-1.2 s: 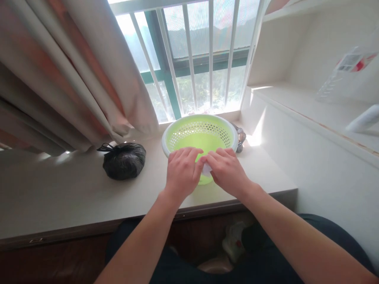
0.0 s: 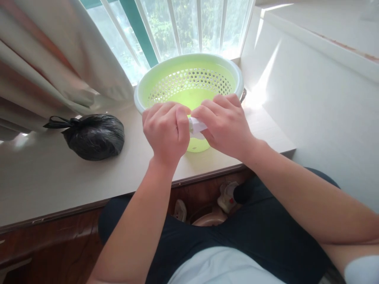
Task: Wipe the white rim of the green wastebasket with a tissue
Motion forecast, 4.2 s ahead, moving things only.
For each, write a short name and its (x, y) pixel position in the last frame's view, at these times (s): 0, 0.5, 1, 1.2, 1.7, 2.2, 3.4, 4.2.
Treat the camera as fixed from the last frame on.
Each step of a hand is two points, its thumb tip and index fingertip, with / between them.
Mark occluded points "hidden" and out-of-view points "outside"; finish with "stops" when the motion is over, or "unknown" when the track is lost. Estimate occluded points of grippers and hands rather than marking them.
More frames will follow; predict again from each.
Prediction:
green wastebasket with white rim: (190, 98) (187, 94) (194, 85) stops
white tissue: (198, 128) (199, 121) (198, 114) stops
left hand: (179, 107)/(189, 119) (183, 103)/(189, 116) (188, 95)/(191, 109) (187, 96)/(192, 108) (185, 97)/(193, 107) (184, 96)/(193, 107) (185, 97)/(188, 113) (182, 98)/(188, 113)
right hand: (195, 121)/(192, 120) (195, 116)/(194, 116) (200, 102)/(193, 108) (198, 103)/(193, 106) (203, 101)/(195, 106) (202, 101)/(191, 105) (198, 105)/(194, 107) (201, 104)/(194, 106)

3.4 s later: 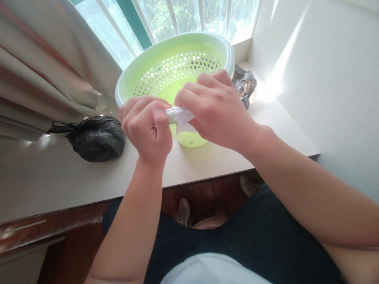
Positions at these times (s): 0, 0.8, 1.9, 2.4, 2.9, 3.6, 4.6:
left hand: (158, 102)/(172, 118) (155, 104)/(172, 118) (153, 105)/(174, 118) (154, 104)/(175, 116) (152, 105)/(171, 119) stops

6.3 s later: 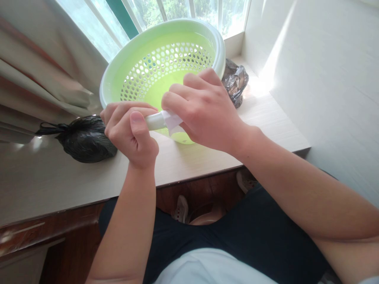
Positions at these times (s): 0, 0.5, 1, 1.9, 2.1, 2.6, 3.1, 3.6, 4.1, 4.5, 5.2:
green wastebasket with white rim: (166, 79) (165, 78) (165, 82) (164, 86) (165, 86) (164, 87) (164, 89) (165, 88) (165, 88) (164, 88) (164, 83)
white tissue: (172, 121) (172, 121) (174, 121) (177, 119) (178, 119) (179, 118) (180, 118) stops
right hand: (163, 107)/(169, 107) (164, 111)/(168, 107) (174, 108)/(166, 107) (176, 112)/(169, 111) (176, 113)/(168, 111) (179, 111)/(173, 110) (180, 111)/(173, 109) (182, 112)/(174, 108) (184, 112)/(174, 109) (181, 112)/(176, 112) (180, 109)/(175, 110)

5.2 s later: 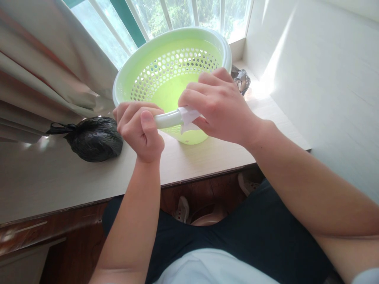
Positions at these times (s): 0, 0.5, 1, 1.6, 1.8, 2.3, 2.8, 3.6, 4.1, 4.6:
left hand: (143, 114)/(166, 121) (143, 111)/(166, 120) (142, 109)/(166, 118) (142, 111)/(164, 118) (142, 109)/(165, 118) (141, 107)/(164, 117) (144, 105)/(167, 117) stops
right hand: (188, 107)/(183, 108) (188, 106)/(180, 107) (187, 106)/(180, 106) (189, 106)/(180, 106) (186, 114)/(180, 107) (184, 114)/(182, 108) (189, 106)/(185, 108) (190, 108)/(186, 108) stops

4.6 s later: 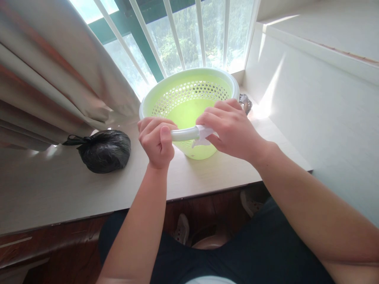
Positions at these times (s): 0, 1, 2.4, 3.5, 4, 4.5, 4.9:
left hand: (166, 126)/(177, 137) (165, 126)/(177, 137) (163, 127)/(177, 137) (164, 125)/(177, 137) (163, 122)/(180, 133) (172, 121)/(189, 120) (190, 125)/(201, 123)

